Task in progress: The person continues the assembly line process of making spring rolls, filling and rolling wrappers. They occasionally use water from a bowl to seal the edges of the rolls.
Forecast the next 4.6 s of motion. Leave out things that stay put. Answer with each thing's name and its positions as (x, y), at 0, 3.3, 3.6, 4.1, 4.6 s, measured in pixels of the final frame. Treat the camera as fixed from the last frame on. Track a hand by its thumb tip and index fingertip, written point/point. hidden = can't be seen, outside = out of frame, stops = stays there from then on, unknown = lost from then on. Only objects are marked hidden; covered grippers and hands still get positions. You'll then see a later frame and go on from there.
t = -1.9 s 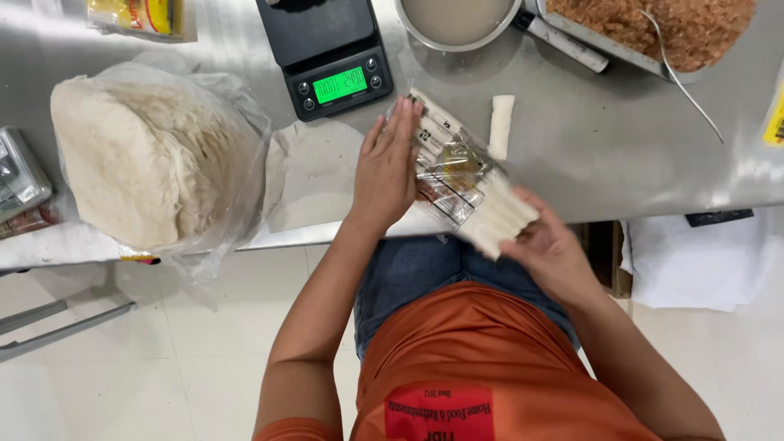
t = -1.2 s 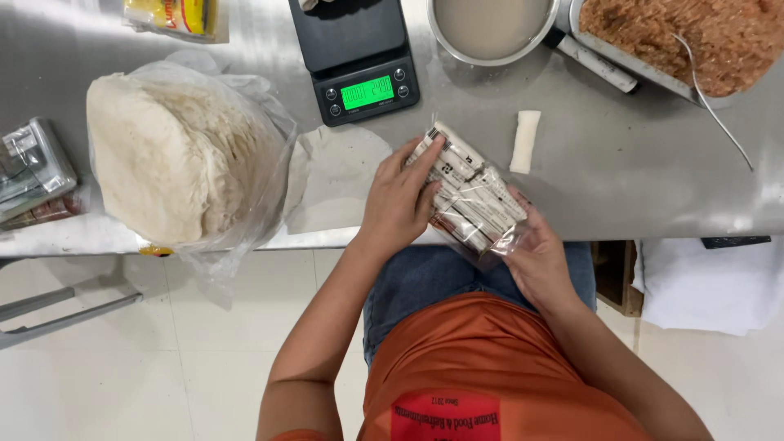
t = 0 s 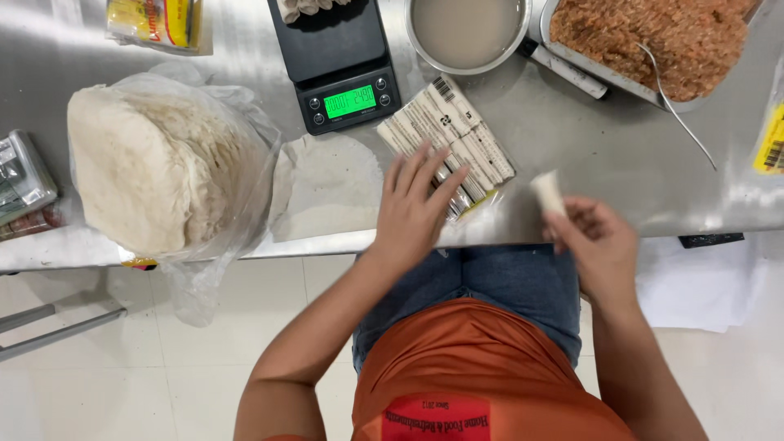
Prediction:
printed plastic bag of spring rolls: (447, 147) outside stops
clear bag with yellow label: hidden hidden outside (491, 230) (485, 234)
left hand: (450, 190)/(466, 169) (352, 184)/(362, 170) (409, 156)/(420, 144) (456, 220)/(455, 234) (464, 228)/(458, 213)

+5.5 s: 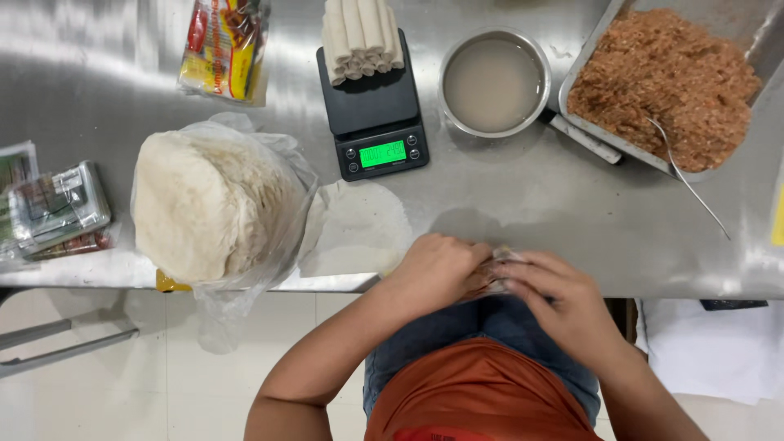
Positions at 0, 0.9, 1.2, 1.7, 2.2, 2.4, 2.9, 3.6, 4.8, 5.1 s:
clear bag with yellow label: (496, 272) (496, 268) (433, 238) (418, 233) stops
stack of white spring rolls: (361, 40) (361, 40) (361, 40) (360, 34) (349, 45) (460, 160) (568, 193) (559, 192) stops
row of white spring rolls: hidden hidden hidden hidden hidden hidden hidden (500, 184) (479, 226) (495, 224)
left hand: (484, 281)/(480, 258) (494, 294)/(547, 282) (422, 273)/(444, 219) (370, 87)/outside (361, 89)/outside (447, 205)/(437, 96) (567, 220)/(542, 150) (511, 186)/(511, 170) (509, 208)/(516, 196) (534, 216)/(530, 192)
right hand: (516, 272)/(498, 262) (497, 280)/(477, 271) (534, 220)/(508, 218) (370, 84)/outside (372, 87)/outside (459, 199)/(448, 107) (581, 226)/(616, 169) (579, 207)/(611, 165) (541, 225)/(553, 200) (569, 219)/(581, 192)

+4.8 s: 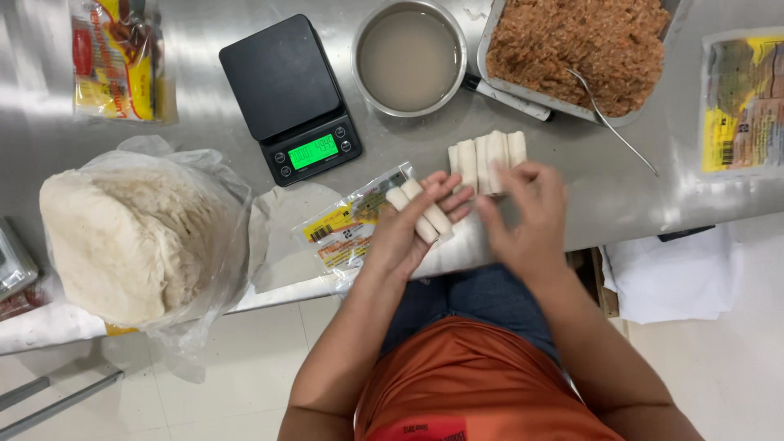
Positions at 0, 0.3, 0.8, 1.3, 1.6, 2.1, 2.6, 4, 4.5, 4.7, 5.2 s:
clear bag with yellow label: (361, 224) (361, 224) (361, 224) (361, 224) (361, 224) (361, 224) (361, 224) (361, 224) (362, 227) (372, 229) (378, 227)
row of white spring rolls: (419, 211) (434, 206) (434, 208) (441, 197) (458, 205) (418, 203) (446, 204) (434, 209) (484, 218) (477, 240) (468, 261)
left hand: (443, 188)/(451, 173) (467, 191)/(463, 167) (478, 209)/(465, 188) (459, 178)/(468, 164) (483, 210)/(474, 214) (440, 184)/(441, 173) (468, 209)/(459, 210) (432, 187)/(441, 183) (435, 229)/(428, 218) (426, 248)/(432, 237) (431, 265)/(433, 263)
right hand: (477, 200)/(483, 172) (504, 188)/(511, 158) (471, 223)/(475, 198) (533, 172)/(546, 139) (481, 219)/(500, 185) (499, 174)/(518, 143) (483, 213)/(489, 182) (457, 259)/(464, 181) (498, 250)/(511, 177) (481, 278)/(497, 212) (466, 297)/(481, 243)

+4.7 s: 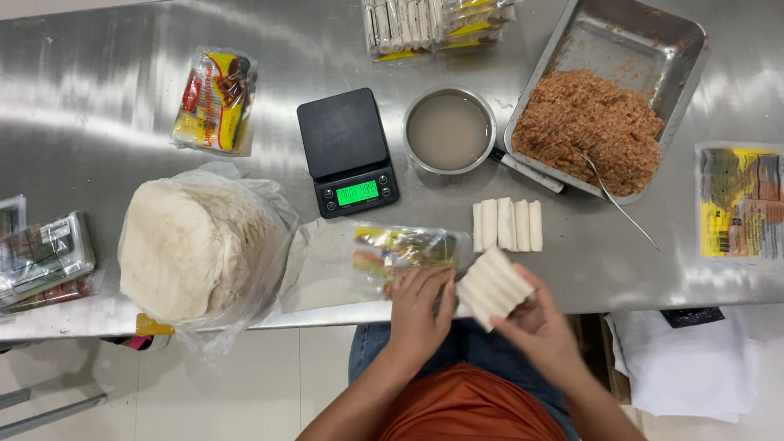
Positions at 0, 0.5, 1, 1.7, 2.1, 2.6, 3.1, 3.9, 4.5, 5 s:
clear bag with yellow label: (407, 258) (413, 257) (440, 254) (454, 256) (457, 289) (448, 281) (446, 262) (451, 274) (451, 274) (435, 263)
row of white spring rolls: (494, 288) (481, 308) (474, 280) (442, 235) (438, 269) (433, 262) (430, 239) (418, 239) (418, 239) (425, 242)
single white spring roll: hidden hidden hidden hidden hidden hidden hidden (514, 259) (521, 282) hidden
left hand: (450, 284)/(456, 276) (453, 301)/(455, 298) (471, 317)/(471, 301) (500, 333)/(499, 328) (408, 282)/(412, 299) (431, 296)/(442, 323) (473, 306)/(467, 338) (492, 223)/(489, 210) (464, 245)/(462, 233) (452, 307)/(456, 314)
right hand: (495, 323)/(514, 266) (480, 340)/(496, 293) (473, 328)/(486, 274) (449, 295)/(463, 249) (446, 304)/(465, 256) (481, 327)/(488, 290) (458, 307)/(468, 259) (505, 255)/(506, 236) (531, 301)/(534, 276) (448, 302)/(445, 290)

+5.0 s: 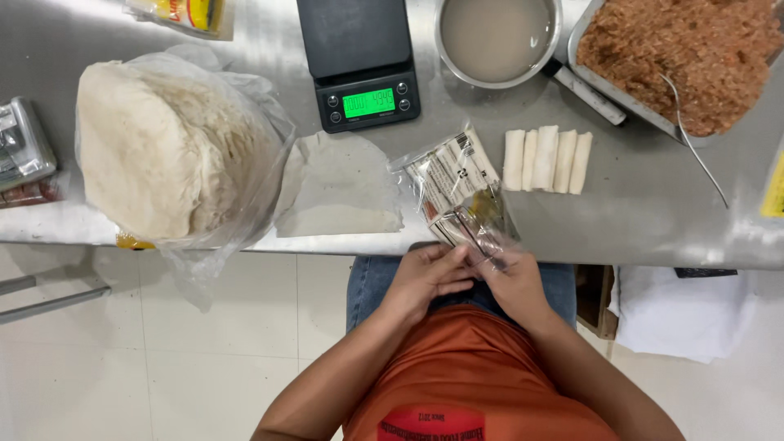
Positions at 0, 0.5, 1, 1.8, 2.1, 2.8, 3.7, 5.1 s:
clear bag with yellow label: (456, 196) (455, 178) (455, 193) (463, 195) (456, 194) (460, 179) (443, 182) (443, 182)
row of white spring rolls: (450, 172) (443, 156) (438, 167) (449, 167) (443, 164) (432, 153) (417, 168) (417, 168)
row of white spring rolls: hidden hidden hidden hidden hidden hidden (548, 145) (524, 181)
left hand: (469, 248)/(470, 252) (479, 249)/(474, 253) (484, 263)/(469, 265) (456, 247)/(473, 203) (442, 206)/(464, 170) (442, 150)/(448, 115) (572, 148)/(566, 131) (567, 168)/(568, 153)
right hand: (465, 242)/(463, 228) (453, 228)/(456, 220) (452, 246)/(437, 217) (481, 218)/(473, 193) (485, 215)/(474, 187) (565, 213)/(553, 204) (580, 173)/(601, 139) (580, 177)/(601, 151)

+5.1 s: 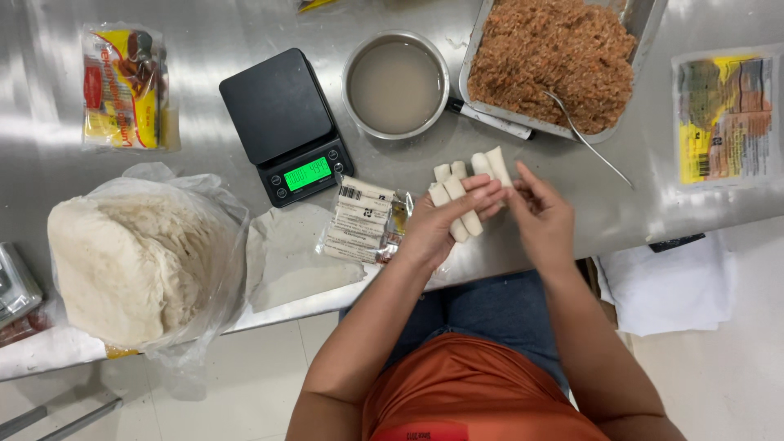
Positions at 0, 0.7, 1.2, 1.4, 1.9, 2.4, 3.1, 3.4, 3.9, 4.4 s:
clear bag with yellow label: (374, 224) (374, 224) (374, 224) (374, 224) (374, 224) (374, 224) (374, 224) (374, 224) (381, 233) (399, 253)
row of white spring rolls: (456, 208) (451, 199) (432, 205) (442, 209) (392, 187) (432, 217) (421, 334) (425, 338) (511, 274) (453, 270)
left hand: (486, 190)/(487, 175) (491, 194)/(481, 180) (461, 192)/(457, 166) (478, 201)/(470, 183) (415, 168)/(409, 158) (454, 224)/(439, 225) (448, 323)/(423, 324) (424, 367)/(441, 341) (446, 260)/(433, 265) (401, 230)/(400, 209)
right hand: (510, 191)/(521, 164) (493, 210)/(486, 186) (495, 198)/(500, 172) (488, 209)/(492, 179) (470, 195)/(476, 170) (470, 224)/(476, 197) (448, 340)/(430, 279) (441, 345)/(418, 291) (539, 295)/(510, 244) (470, 292)/(475, 236)

